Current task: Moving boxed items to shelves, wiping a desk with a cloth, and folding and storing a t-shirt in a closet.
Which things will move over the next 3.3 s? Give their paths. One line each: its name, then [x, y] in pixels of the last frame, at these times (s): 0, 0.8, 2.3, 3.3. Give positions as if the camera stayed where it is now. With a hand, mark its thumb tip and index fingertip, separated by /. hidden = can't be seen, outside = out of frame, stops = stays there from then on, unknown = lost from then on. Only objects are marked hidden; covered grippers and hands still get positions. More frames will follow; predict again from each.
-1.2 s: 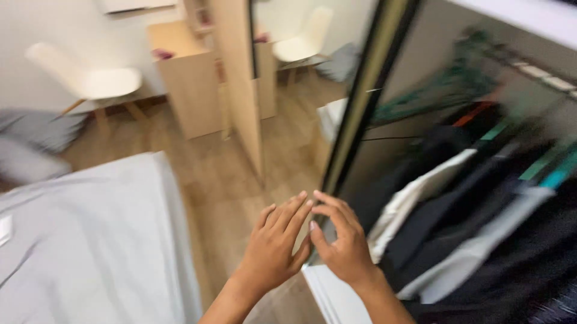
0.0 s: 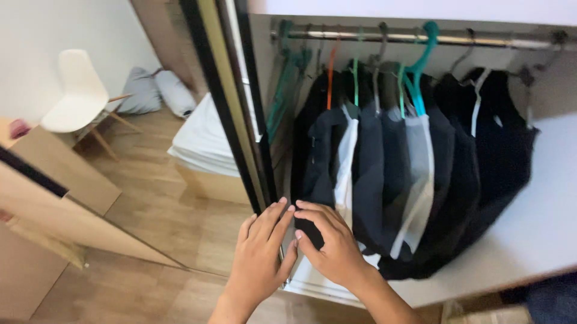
left hand: [293, 244]/[290, 208] [427, 323]/[454, 289] outside outside
right hand: [299, 233]/[299, 213] [445, 311]/[459, 293] outside outside

